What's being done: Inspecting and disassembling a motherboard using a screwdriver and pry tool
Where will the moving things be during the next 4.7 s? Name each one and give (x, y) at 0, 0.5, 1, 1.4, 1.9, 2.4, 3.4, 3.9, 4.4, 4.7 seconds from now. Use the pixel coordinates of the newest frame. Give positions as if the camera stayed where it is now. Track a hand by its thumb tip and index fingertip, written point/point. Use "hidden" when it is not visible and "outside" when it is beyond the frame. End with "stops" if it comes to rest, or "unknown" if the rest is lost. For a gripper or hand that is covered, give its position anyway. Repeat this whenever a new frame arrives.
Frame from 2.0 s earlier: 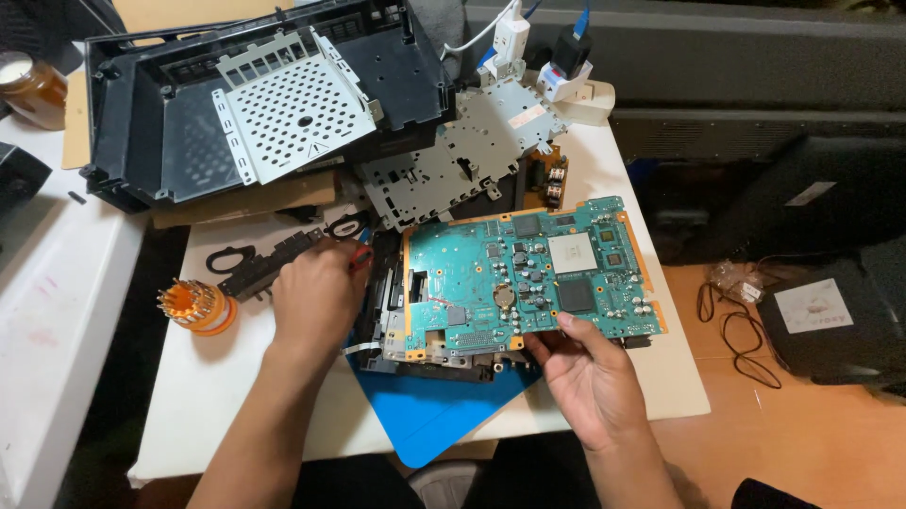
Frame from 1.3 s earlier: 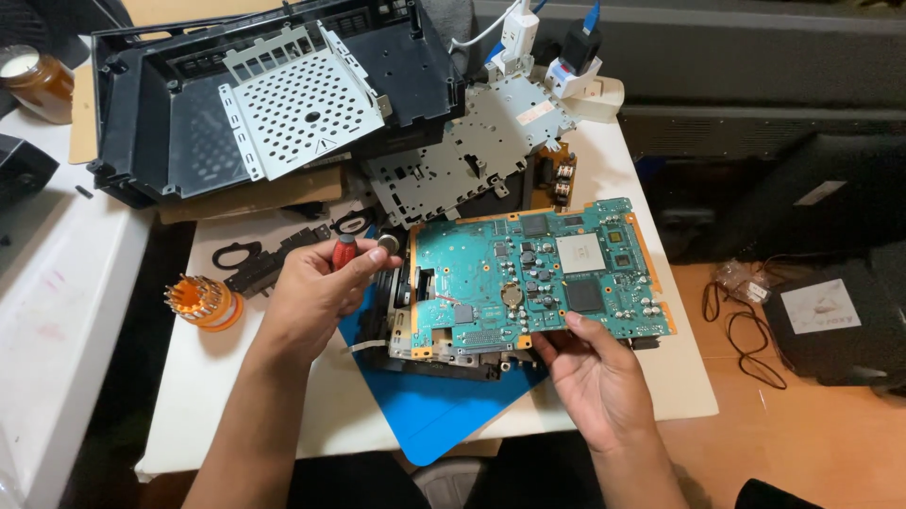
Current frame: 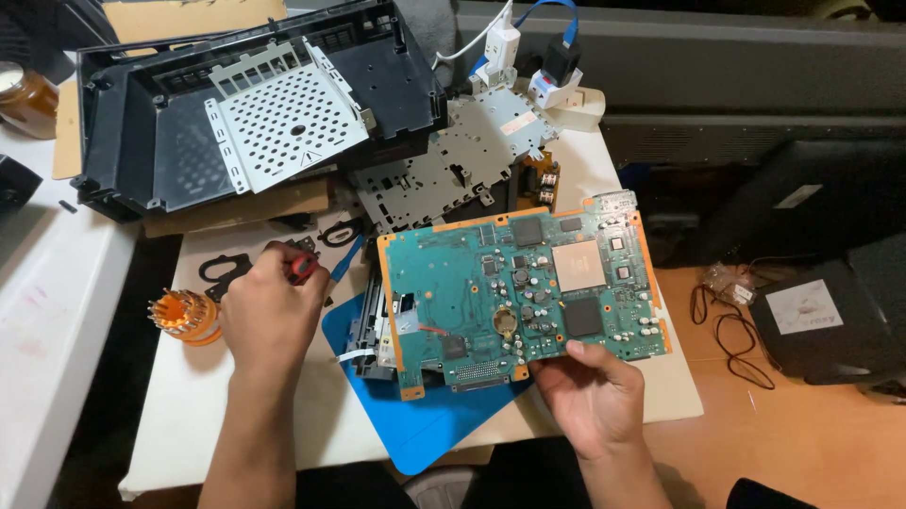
green motherboard: (521, 297) (519, 296) (517, 292) (521, 290) (519, 285) (507, 288) (496, 286) (474, 276) (476, 282) (478, 298)
red-handled screwdriver: (302, 266) (290, 295) (283, 314) (332, 292) (335, 281) (324, 281) (300, 291) (289, 291) (290, 288) (299, 288)
left hand: (320, 273)/(302, 268) (302, 303)/(290, 298) (308, 313)/(304, 310) (388, 287)/(353, 295) (395, 277)/(350, 292) (387, 278)/(345, 291) (361, 274)/(320, 304) (347, 266)/(311, 302) (349, 265)/(313, 300) (358, 269)/(319, 301)
right hand: (571, 345)/(561, 323) (572, 346)/(558, 335) (559, 340)/(558, 331) (567, 348)/(552, 337) (562, 352)/(561, 294) (555, 344)/(566, 301) (556, 368)/(551, 290) (557, 331)/(585, 280) (593, 324)/(577, 318) (591, 322)/(571, 294)

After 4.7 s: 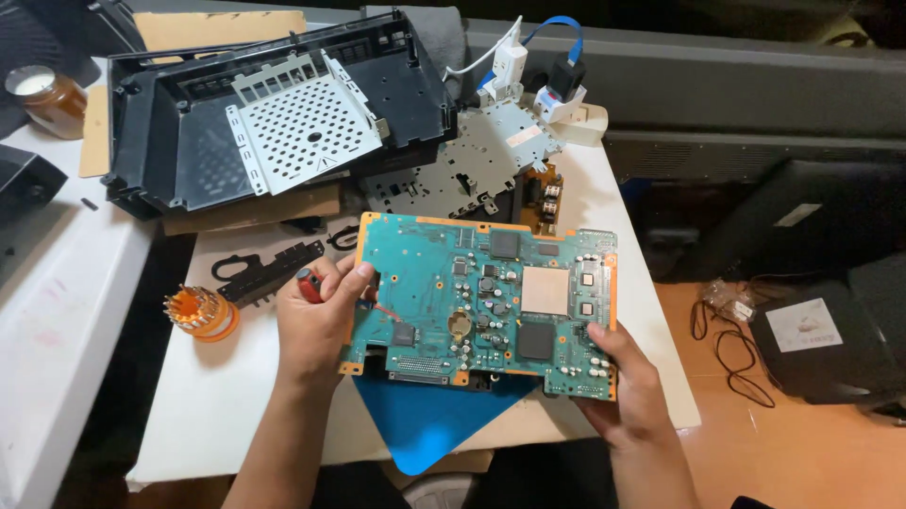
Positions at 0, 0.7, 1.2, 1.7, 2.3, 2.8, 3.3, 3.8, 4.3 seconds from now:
green motherboard: (481, 303) (588, 239) (515, 277) (490, 293) (494, 309) (501, 315) (505, 317) (508, 294) (514, 302)
red-handled screwdriver: (310, 287) (349, 272) hidden hidden hidden (362, 269) stops
left hand: (367, 270)/(329, 299) (358, 282)/(340, 266) (369, 271)/(391, 256) (391, 282)/(385, 258) (398, 292)/(390, 268) (399, 296)/(395, 273) (401, 298)/(400, 279) (365, 296)/(368, 276) (354, 298)/(377, 302)
right hand: (591, 329)/(572, 302) (658, 312)/(662, 294) (609, 305)/(602, 280) (575, 304)/(577, 268) (577, 324)/(600, 274) (586, 326)/(601, 282) (596, 326)/(613, 279) (640, 334)/(671, 300) (632, 318)/(627, 330)

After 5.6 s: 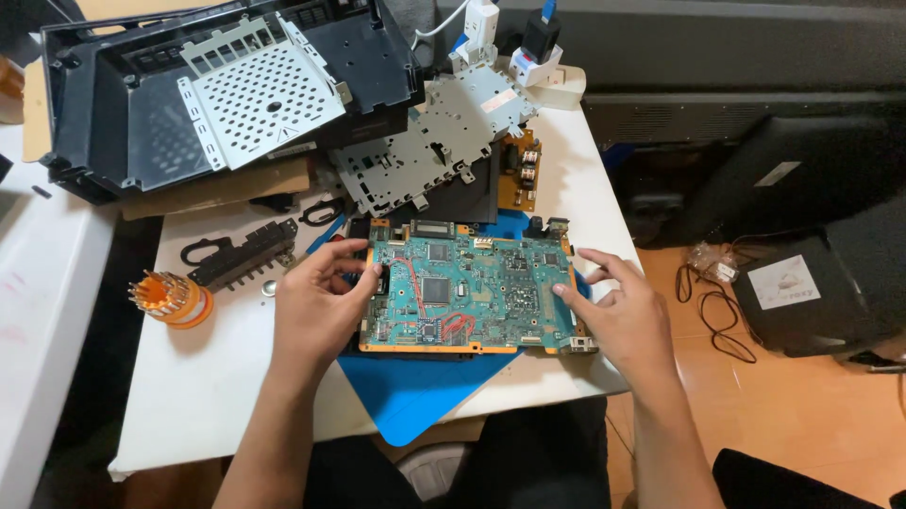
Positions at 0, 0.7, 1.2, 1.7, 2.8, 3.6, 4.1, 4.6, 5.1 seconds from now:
green motherboard: (473, 291) (473, 289) (485, 299) (481, 295) (466, 304) (465, 310) (460, 315) stops
left hand: (372, 270)/(363, 243) (382, 276)/(376, 261) (372, 289)/(366, 266) (367, 285)/(368, 271) (342, 257)/(357, 280) (359, 267)/(352, 221) (359, 268)/(332, 222) (349, 271)/(332, 229) (356, 263)/(323, 214)
right hand: (563, 291)/(583, 253) (555, 296)/(565, 278) (583, 319)/(597, 280) (582, 329)/(580, 300) (552, 307)/(558, 267) (556, 296)/(566, 272) (564, 300)/(581, 298) (567, 294)/(570, 286) (559, 297)/(585, 282)

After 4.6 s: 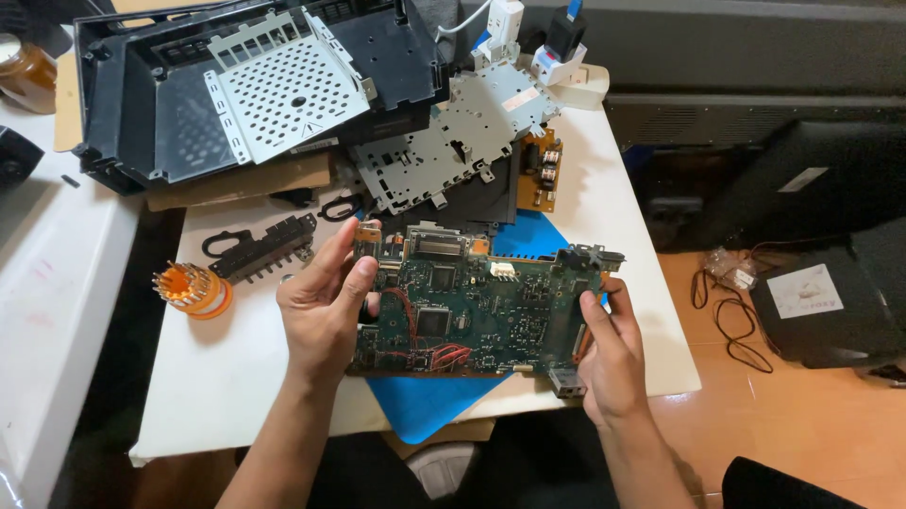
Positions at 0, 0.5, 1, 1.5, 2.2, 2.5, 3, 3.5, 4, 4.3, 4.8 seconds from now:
green motherboard: (476, 314) (475, 313) (467, 313) (477, 311) (612, 380) (598, 371) (595, 378) (481, 285) (468, 296) (489, 306) (488, 307)
metal shield plate with heatsink: hidden hidden hidden hidden (489, 309) (495, 297) (490, 302) (497, 271) hidden hidden hidden
left hand: (370, 267)/(355, 225) (377, 260)/(347, 209) (369, 250)/(367, 224) (394, 283)/(368, 214) (398, 320)/(407, 312) (397, 287)/(406, 288) (397, 293)/(404, 276) (370, 278)/(375, 285) (378, 267)/(350, 216) (390, 278)/(388, 235) (383, 285)/(381, 255)
right hand: (588, 298)/(591, 289) (580, 300)/(606, 286) (563, 295)/(567, 269) (566, 328)/(588, 268) (623, 277)/(619, 243) (622, 306)/(621, 248) (611, 310)/(595, 282) (615, 305)/(600, 251) (574, 301)/(557, 296) (581, 293)/(573, 268) (579, 297)/(570, 268)

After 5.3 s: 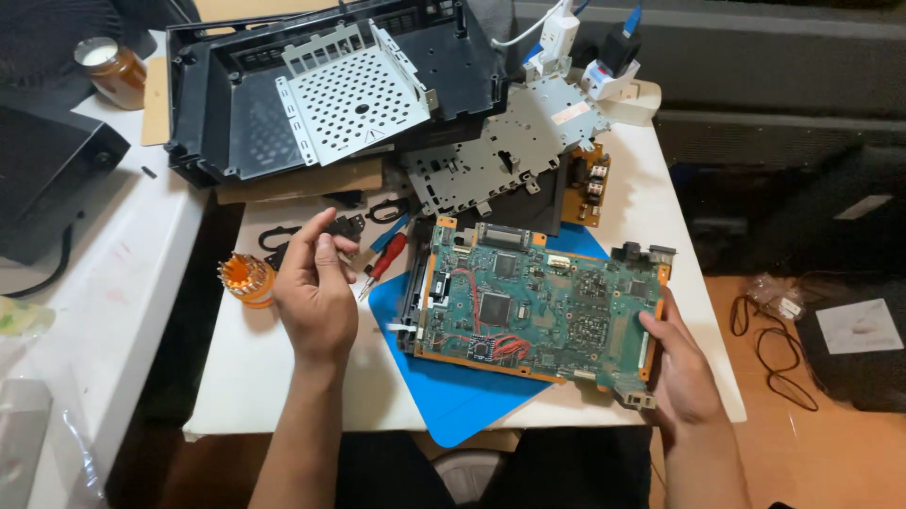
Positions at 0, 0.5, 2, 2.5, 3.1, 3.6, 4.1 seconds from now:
green motherboard: (541, 312) (580, 323) (564, 308) (559, 304) (560, 302) (602, 288) (566, 288)
blue-handled brush: (385, 238) (385, 238) (390, 245) (371, 237) (476, 265) stops
left hand: (324, 240)/(334, 212) (423, 282)/(431, 265) (390, 258)/(383, 236) (356, 223)/(351, 202) (499, 266)/(510, 242) (485, 266)/(508, 231) (474, 268)/(501, 228)
right hand: (649, 315)/(657, 278) (678, 318)/(654, 314) (660, 285)/(618, 298) (637, 311)/(626, 291) (618, 306)/(663, 275) (491, 346)/(495, 267) (566, 295)/(563, 241)

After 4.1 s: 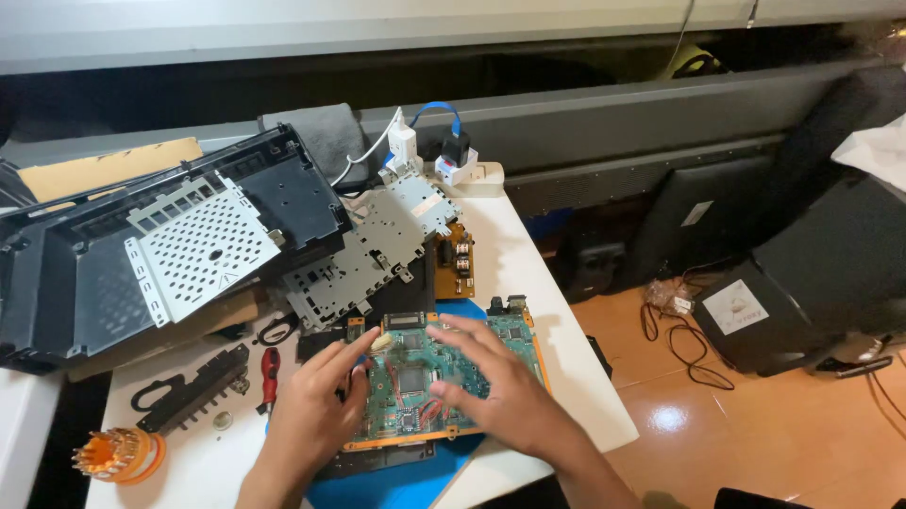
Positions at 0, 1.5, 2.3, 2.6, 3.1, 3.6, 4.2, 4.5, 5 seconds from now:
green motherboard: (436, 375) (447, 380) (448, 378) (449, 379) (446, 380) (447, 382) (450, 381) (453, 380) (465, 388)
blue-handled brush: (361, 362) (331, 358) (363, 342) (358, 342) (380, 331) (397, 311) (472, 285) (485, 291) (494, 316)
left hand: (360, 371)/(377, 327) (326, 365)/(342, 317) (406, 324)/(402, 333) (379, 319)/(385, 325) (395, 314)/(394, 332) (419, 295)/(414, 328) (489, 290)/(477, 314) (508, 284)/(488, 298) (524, 311)/(504, 321)
right hand: (432, 384)/(427, 329) (485, 314)/(494, 307) (521, 284)/(509, 283) (524, 290)/(516, 289) (511, 296)/(501, 293) (516, 292)/(502, 291) (533, 292)/(502, 295) (551, 283)/(503, 294) (549, 281)/(500, 294)

